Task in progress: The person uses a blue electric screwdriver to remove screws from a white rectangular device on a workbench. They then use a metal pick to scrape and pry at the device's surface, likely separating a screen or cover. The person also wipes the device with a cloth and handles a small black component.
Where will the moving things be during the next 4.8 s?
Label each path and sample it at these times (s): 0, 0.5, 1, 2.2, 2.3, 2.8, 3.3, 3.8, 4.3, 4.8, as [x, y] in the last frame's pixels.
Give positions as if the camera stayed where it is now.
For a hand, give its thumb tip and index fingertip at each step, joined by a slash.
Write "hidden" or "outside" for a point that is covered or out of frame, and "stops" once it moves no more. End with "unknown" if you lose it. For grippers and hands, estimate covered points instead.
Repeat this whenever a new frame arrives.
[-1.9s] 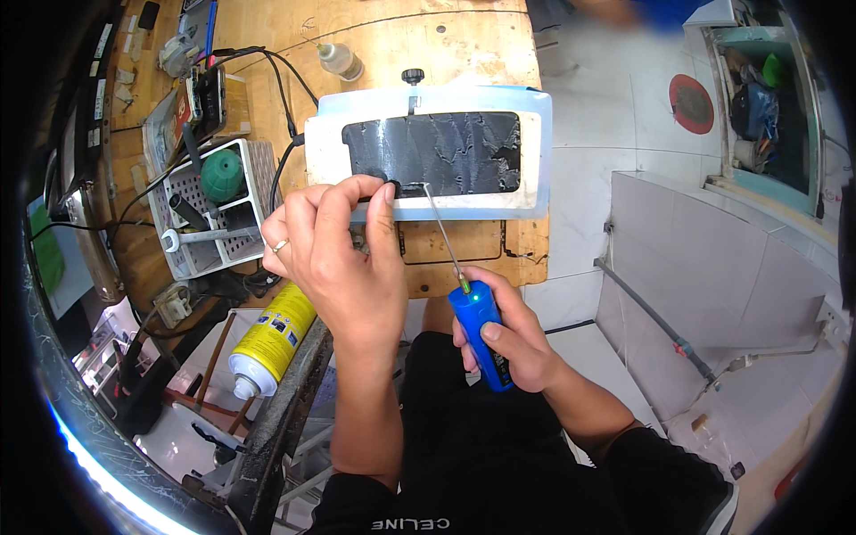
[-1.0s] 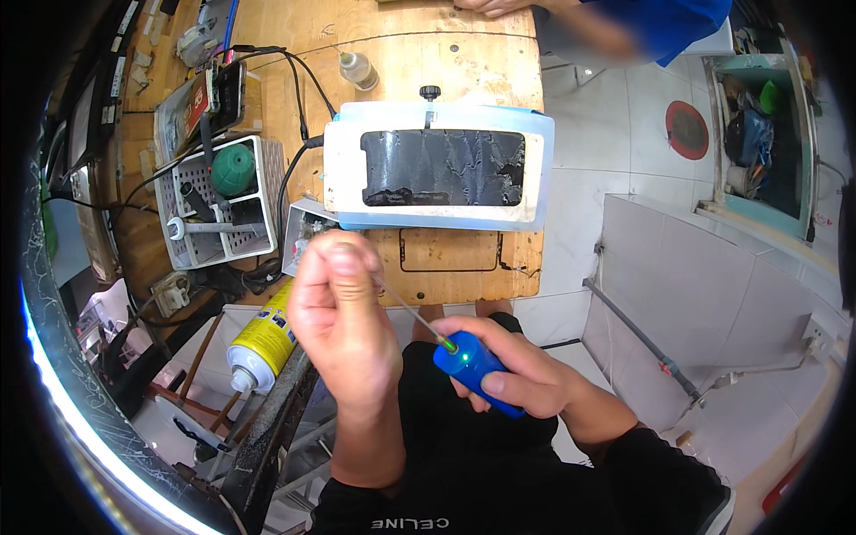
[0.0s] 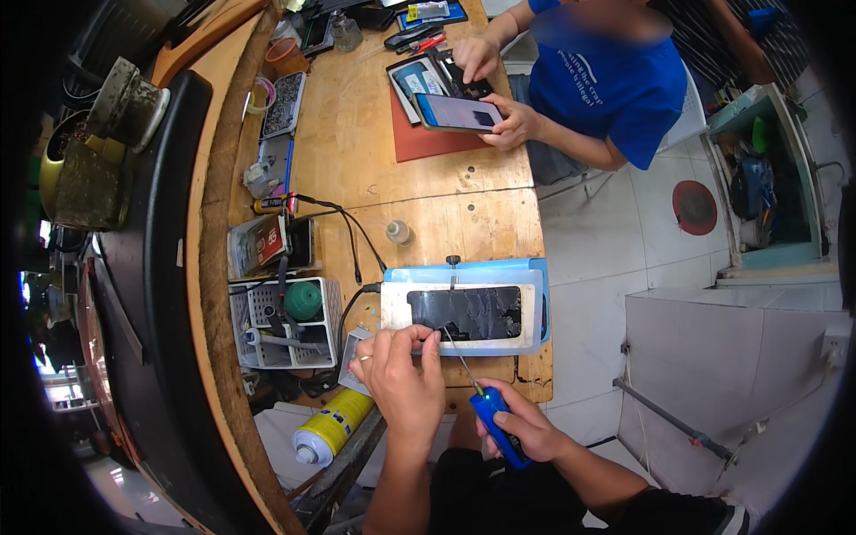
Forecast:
blue electric rotary tool with metal rod: [494, 416] [490, 436] [500, 423] [519, 427] [515, 429] [496, 440] [498, 418] [501, 413] [514, 415] [510, 423]
left hand: [435, 341]/[425, 342] [425, 365]/[432, 378] [446, 336]/[439, 337] [448, 345]/[444, 342] [448, 345]/[444, 342] [441, 374]/[445, 385] [433, 332]/[427, 336] [438, 334]/[434, 330] [439, 334]/[435, 330] [444, 344]/[439, 349]
right hand: [495, 415]/[477, 383] [491, 446]/[460, 405] [499, 424]/[480, 390] [519, 428]/[501, 392] [519, 429]/[501, 393] [499, 449]/[471, 408] [498, 421]/[478, 385] [503, 409]/[483, 377] [516, 412]/[496, 381] [512, 426]/[484, 390]

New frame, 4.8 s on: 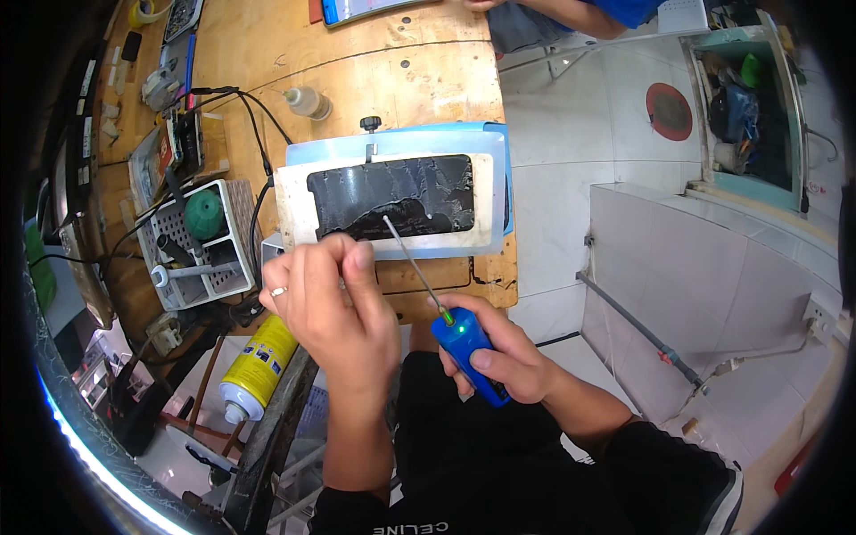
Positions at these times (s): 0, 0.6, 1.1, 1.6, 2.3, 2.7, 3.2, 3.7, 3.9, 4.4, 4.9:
blue electric rotary tool with metal rod: [467, 348] [489, 344] [496, 341] [504, 353] [492, 370] [490, 333] [499, 336] [496, 353] [484, 371] [489, 323] [500, 322]
left hand: [368, 247]/[362, 253] [419, 233]/[409, 230] [416, 233]/[409, 227] [410, 236]/[404, 231] [248, 250]/[287, 262] [406, 230]/[400, 221] [405, 227]/[400, 220] [411, 256]/[410, 258] [334, 269]/[368, 283] [402, 231]/[397, 219] [400, 230]/[396, 218]
right hand: [470, 355]/[432, 301] [491, 347]/[461, 302] [500, 341]/[472, 295] [511, 359]/[476, 309] [497, 374]/[450, 321] [494, 329]/[460, 288] [504, 332]/[469, 290] [503, 362]/[461, 309] [497, 386]/[447, 332] [491, 322]/[459, 279] [506, 319]/[470, 277]

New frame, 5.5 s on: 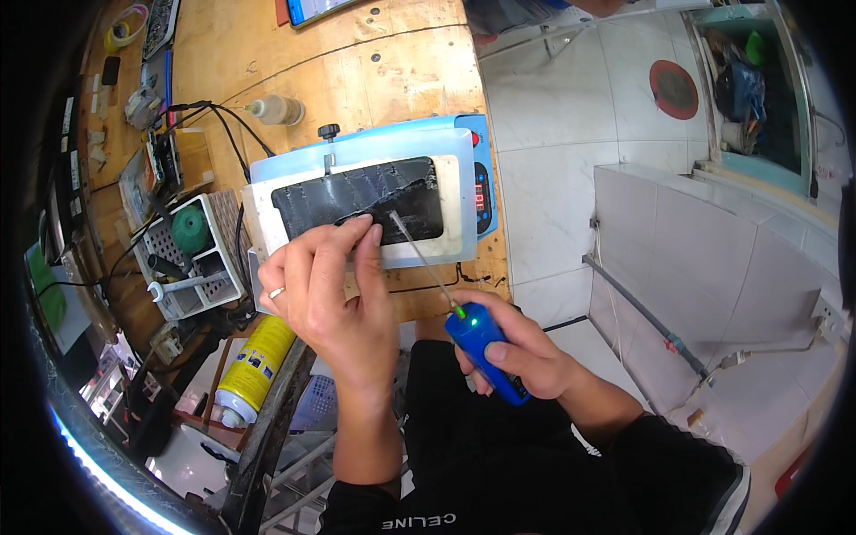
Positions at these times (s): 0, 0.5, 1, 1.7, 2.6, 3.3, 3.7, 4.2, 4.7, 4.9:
blue electric rotary tool with metal rod: [481, 344] [452, 393] [435, 333] [444, 327] [433, 352] [445, 326] [455, 321] [472, 320] [458, 342] [448, 364]
left hand: [369, 238]/[362, 227] [235, 302]/[273, 304] [312, 243]/[302, 230] [316, 254]/[310, 229] [300, 283]/[294, 275] [342, 241]/[329, 227] [344, 241]/[334, 227] [343, 242]/[333, 229] [329, 260]/[330, 262] [321, 286]/[348, 291]
right hand: [488, 349]/[451, 295] [461, 401]/[411, 347] [429, 331]/[402, 288] [441, 317]/[411, 279] [432, 361]/[393, 307] [443, 323]/[415, 279] [453, 321]/[426, 272] [473, 314]/[441, 269] [458, 354]/[417, 301] [454, 381]/[407, 323]

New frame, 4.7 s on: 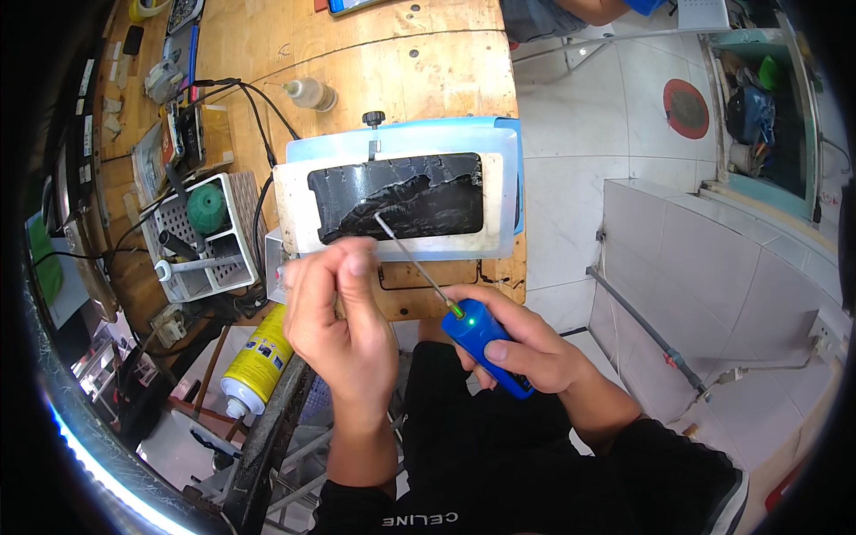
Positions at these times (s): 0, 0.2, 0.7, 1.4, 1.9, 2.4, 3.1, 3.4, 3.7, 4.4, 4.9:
blue electric rotary tool with metal rod: [481, 340] [472, 361] [491, 319] [500, 320] [486, 390] [536, 158] [615, 185] [620, 190] [624, 184] [628, 164] [639, 210]
left hand: [361, 248]/[361, 250] [356, 274]/[381, 281] [410, 218]/[409, 200] [407, 220]/[404, 206] [279, 323]/[328, 325] [380, 385]/[372, 372] [477, 281]/[460, 272] [468, 209]/[447, 201] [468, 214]/[447, 207] [472, 220]/[449, 212] [497, 257]/[505, 241]
right hand: [483, 350]/[440, 297] [480, 377]/[431, 319] [496, 315]/[464, 268] [507, 321]/[475, 271] [507, 416]/[444, 353] [549, 200]/[504, 87] [617, 179]/[541, 155] [620, 180]/[558, 186] [621, 173]/[561, 187] [627, 144]/[562, 163] [658, 207]/[576, 221]

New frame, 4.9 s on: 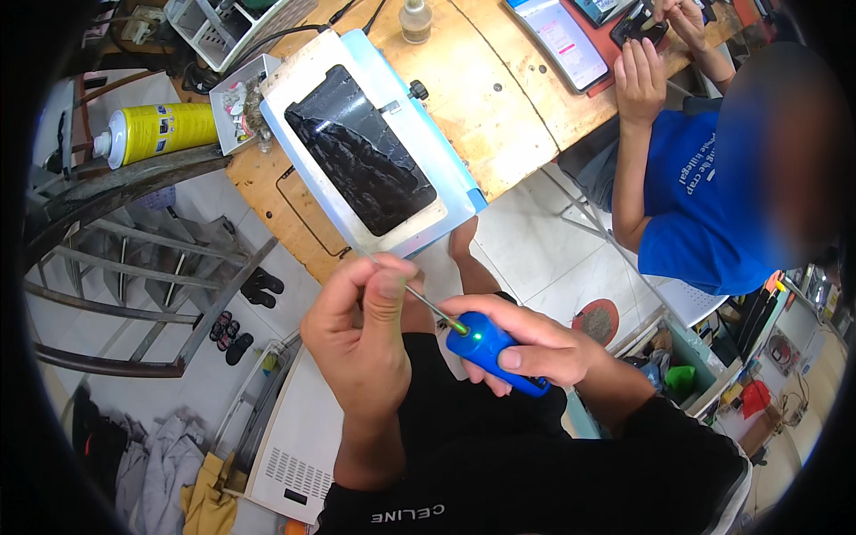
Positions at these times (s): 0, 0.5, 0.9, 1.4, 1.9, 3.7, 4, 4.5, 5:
blue electric rotary tool with metal rod: [490, 348] [510, 314] [519, 303] [504, 340] [467, 426] [339, 376] [325, 418] [348, 410] [360, 448]
left hand: [374, 267]/[389, 262] [384, 207]/[370, 208] [383, 208]/[368, 208] [369, 252]/[377, 252] [297, 210]/[297, 198] [187, 230]/[189, 236] [195, 204]/[198, 209] [221, 244]/[221, 244] [195, 308]/[191, 307]
right hand: [503, 361]/[444, 304] [513, 311]/[468, 266] [525, 295]/[481, 252] [512, 347]/[461, 291] [453, 430]/[433, 379] [318, 371]/[333, 369] [307, 420]/[320, 411] [325, 406]/[347, 400] [339, 457]/[342, 444]

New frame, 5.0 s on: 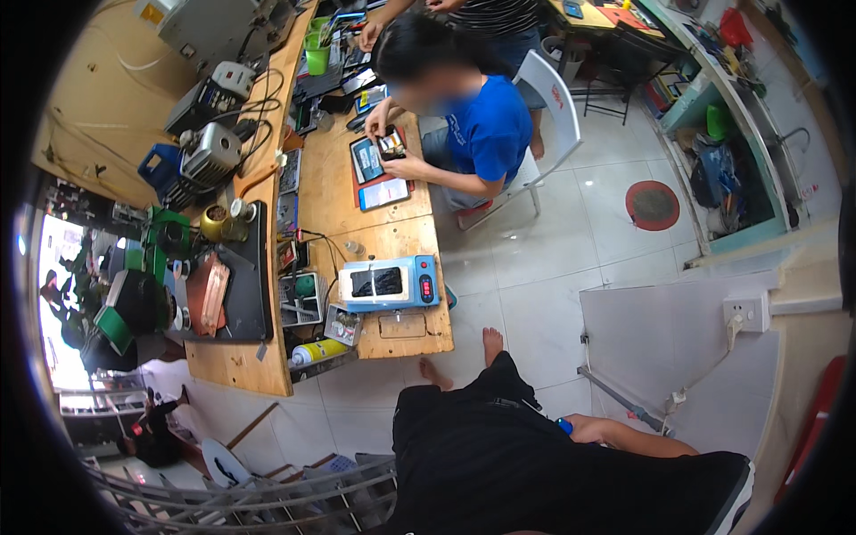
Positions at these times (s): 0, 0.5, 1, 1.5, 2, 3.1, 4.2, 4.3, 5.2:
blue electric rotary tool with metal rod: [566, 427] [545, 382] [518, 380] [504, 358] [509, 365] [422, 431] [490, 384] [489, 378] [485, 390]
left hand: [410, 463]/[408, 467] [413, 438]/[411, 430] [427, 425]/[418, 412] [454, 417]/[456, 406] [451, 409]/[455, 403] [428, 440]/[427, 434] [422, 462]/[424, 460] [421, 462]/[423, 459] [410, 457]/[414, 459]
right hand: [559, 445]/[554, 437] [543, 398]/[542, 389] [517, 394]/[512, 386] [501, 381]/[501, 368] [504, 390]/[503, 375] [430, 428]/[415, 426] [493, 404]/[488, 394] [490, 400]/[487, 390] [492, 410]/[487, 401]

